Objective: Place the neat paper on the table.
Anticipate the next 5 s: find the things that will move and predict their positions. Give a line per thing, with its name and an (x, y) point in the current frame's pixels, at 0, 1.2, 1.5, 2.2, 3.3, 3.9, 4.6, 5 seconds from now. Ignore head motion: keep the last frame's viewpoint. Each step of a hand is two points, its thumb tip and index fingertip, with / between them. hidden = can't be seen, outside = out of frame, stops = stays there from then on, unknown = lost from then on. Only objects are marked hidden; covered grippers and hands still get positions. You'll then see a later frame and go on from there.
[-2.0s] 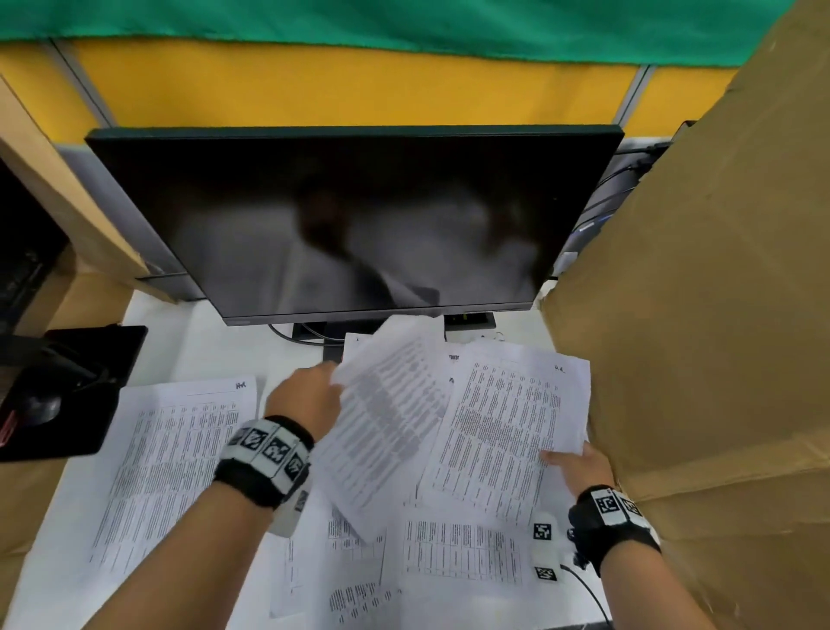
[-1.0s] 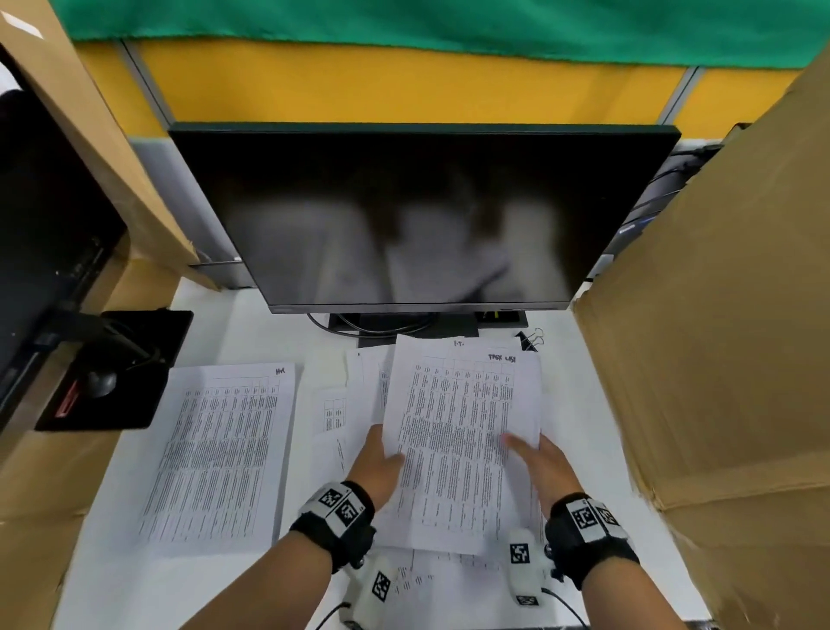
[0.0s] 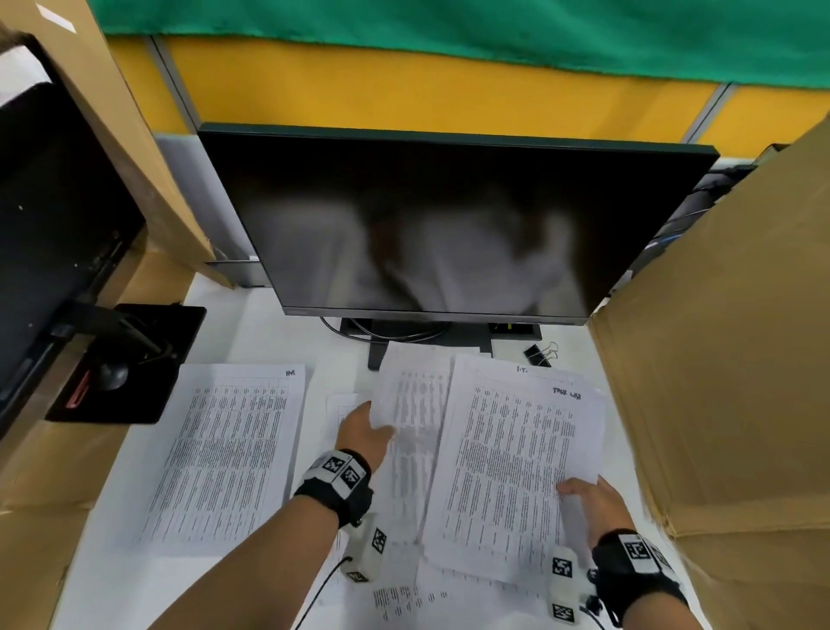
stack of printed paper sheets: (514, 465) (481, 459) (475, 469) (446, 437) (381, 431) (301, 424) (283, 430) (275, 428)
left hand: (388, 425)/(378, 409) (319, 415)/(320, 421) (327, 372)/(331, 373) (319, 372)/(325, 381) (339, 438)/(327, 427) (258, 434)/(248, 417) (241, 442)/(233, 419) (231, 442)/(224, 418)
right hand: (561, 490)/(563, 481) (532, 467)/(524, 458) (530, 477)/(524, 466) (533, 469)/(526, 461) (474, 447)/(487, 428) (553, 452)/(551, 439) (460, 493)/(489, 469) (464, 486)/(470, 461)

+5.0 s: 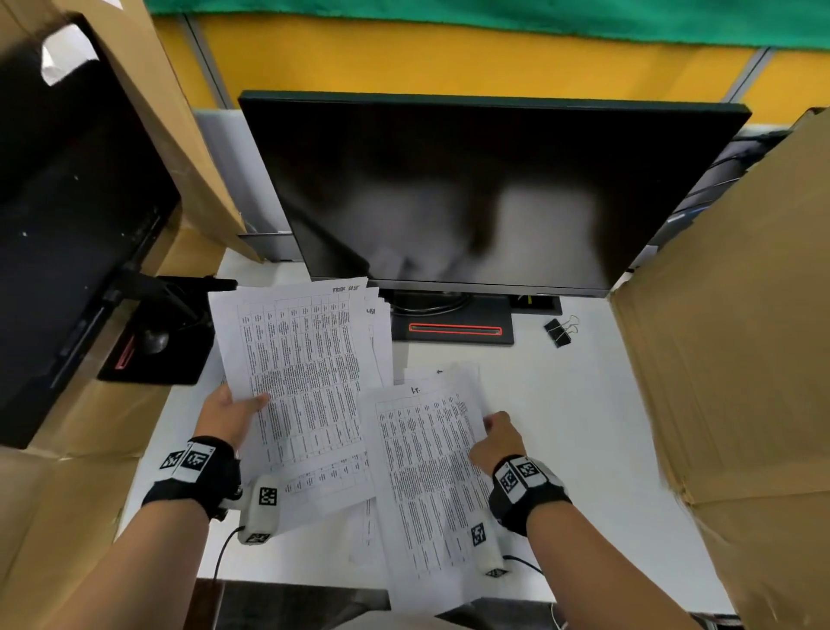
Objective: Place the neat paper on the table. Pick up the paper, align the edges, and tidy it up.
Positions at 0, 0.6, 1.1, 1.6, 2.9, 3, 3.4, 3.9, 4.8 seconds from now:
stack of printed paper sheets: (305, 390) (311, 389) (333, 394) (405, 421) (451, 363) (455, 324) (463, 339) (462, 333) (460, 345)
left hand: (265, 400)/(258, 379) (274, 397)/(268, 376) (291, 396)/(286, 380) (384, 413)/(366, 399) (399, 356)/(394, 332) (400, 334)/(394, 308) (417, 338)/(398, 321) (408, 284)/(395, 293) (388, 269)/(386, 288)
right hand: (483, 450)/(489, 428) (471, 443)/(488, 422) (519, 414)/(530, 385) (583, 345)/(586, 314) (497, 374)/(497, 357) (503, 347)/(504, 331) (488, 351)/(514, 327) (526, 286)/(520, 292) (561, 270)/(523, 303)

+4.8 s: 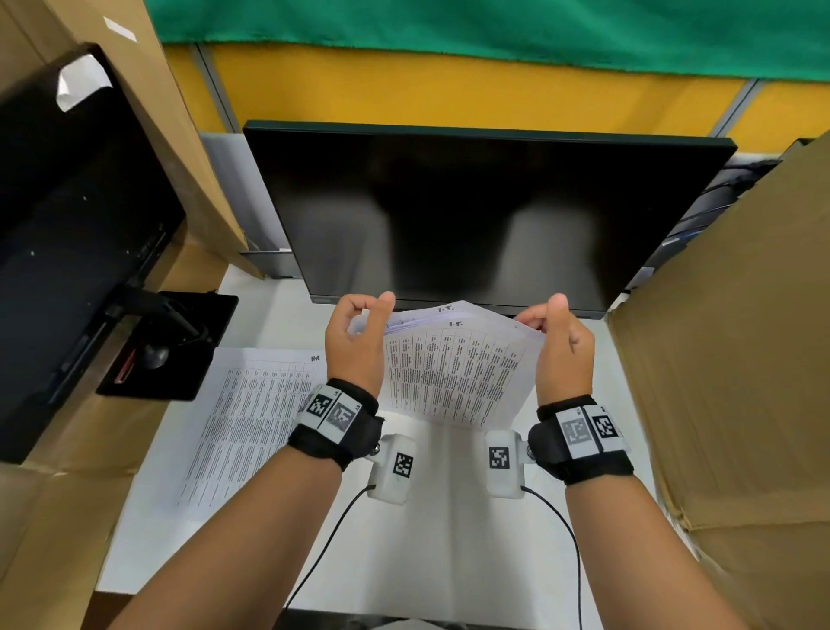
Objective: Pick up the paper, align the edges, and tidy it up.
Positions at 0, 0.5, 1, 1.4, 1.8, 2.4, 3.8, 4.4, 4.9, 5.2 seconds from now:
stack of printed paper sheets: (454, 368) (449, 367) (456, 359) (452, 356) (457, 355) (451, 360) (448, 360) (452, 368) (454, 369) (454, 393)
left hand: (384, 292)/(382, 310) (396, 297)/(390, 314) (406, 338)/(395, 327) (413, 342)/(385, 335) (414, 343)/(393, 334) (414, 339)/(409, 327) (416, 348)/(399, 322) (415, 348)/(401, 327) (416, 360)/(407, 352) (410, 359)/(404, 350)
right hand: (553, 296)/(517, 327) (500, 334)/(500, 323) (509, 321)/(508, 308) (494, 317)/(501, 309) (521, 297)/(511, 306) (532, 298)/(525, 298) (484, 370)/(492, 347) (494, 346)/(496, 323) (493, 345)/(502, 325) (511, 304)/(523, 279)

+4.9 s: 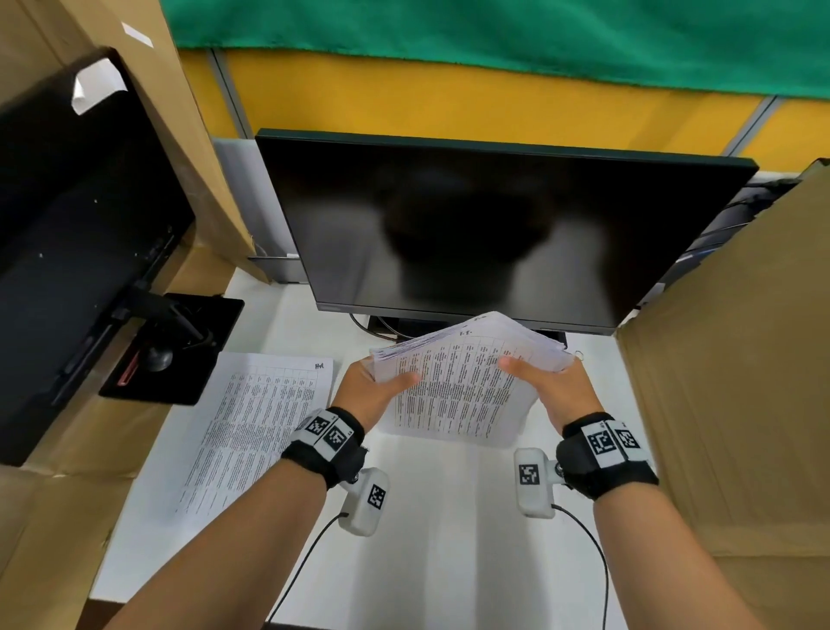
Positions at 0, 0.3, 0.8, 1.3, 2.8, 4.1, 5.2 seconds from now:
stack of printed paper sheets: (460, 383) (461, 408) (455, 465) (450, 463) (483, 419) (445, 448) (457, 366)
left hand: (422, 373)/(413, 365) (415, 372)/(410, 361) (419, 429)/(400, 423) (420, 441)/(408, 435) (404, 421)/(397, 431) (398, 411)/(393, 398) (396, 317)/(385, 330)
right hand: (501, 360)/(511, 340) (521, 320)/(534, 294) (473, 361)/(469, 360) (469, 359)/(464, 366) (535, 285)/(527, 292) (479, 436)/(490, 430) (525, 316)/(522, 336)

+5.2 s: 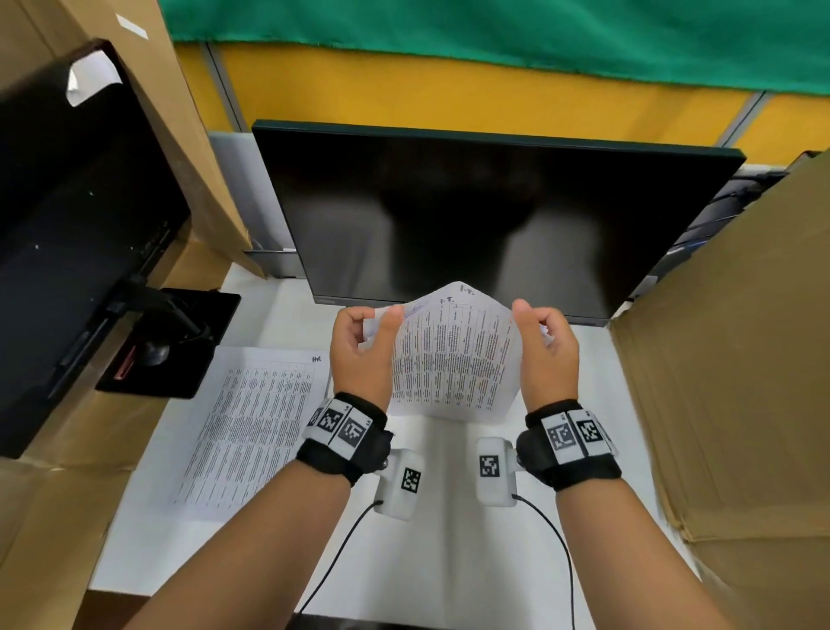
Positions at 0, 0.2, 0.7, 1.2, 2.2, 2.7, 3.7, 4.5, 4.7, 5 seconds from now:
stack of printed paper sheets: (453, 355) (451, 360) (444, 355) (451, 361) (458, 345) (451, 350) (450, 365) (437, 461) stops
left hand: (392, 307)/(381, 320) (377, 301)/(377, 315) (374, 297)/(382, 284) (372, 301)/(364, 295) (400, 326)/(394, 305) (415, 333)/(385, 319) (408, 335)/(402, 320) (406, 421)/(393, 413) stops
right hand: (519, 305)/(516, 325) (541, 300)/(538, 338) (484, 345)/(488, 327) (492, 338)/(498, 323) (507, 313)/(513, 307) (487, 336)/(490, 319) (507, 293)/(502, 287) (475, 364)/(472, 370) (485, 358)/(485, 362) (503, 388)/(510, 397)

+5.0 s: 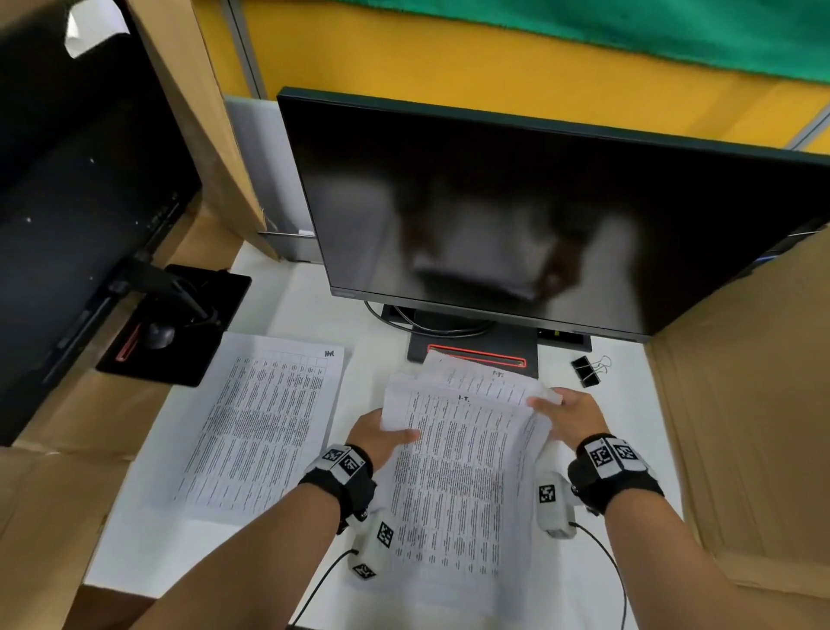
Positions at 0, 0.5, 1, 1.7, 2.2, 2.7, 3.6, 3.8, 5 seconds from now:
stack of printed paper sheets: (456, 481) (457, 486) (447, 476) (453, 471) (454, 463) (485, 350) (329, 377) (267, 412) (293, 436)
left hand: (420, 433)/(410, 420) (418, 432)/(405, 421) (411, 422)/(398, 416) (398, 403)/(385, 414) (399, 409)/(400, 395) (415, 336)/(417, 324) (263, 348)/(262, 338) (206, 385)/(203, 377) (232, 407)/(231, 406)
right hand: (530, 402)/(536, 412) (560, 415)/(554, 411) (758, 343)/(747, 329) (501, 434)/(519, 434) (492, 443)/(535, 427) (534, 375)/(537, 359) (362, 378)/(363, 366) (298, 409)/(299, 399) (334, 420)/(339, 419)

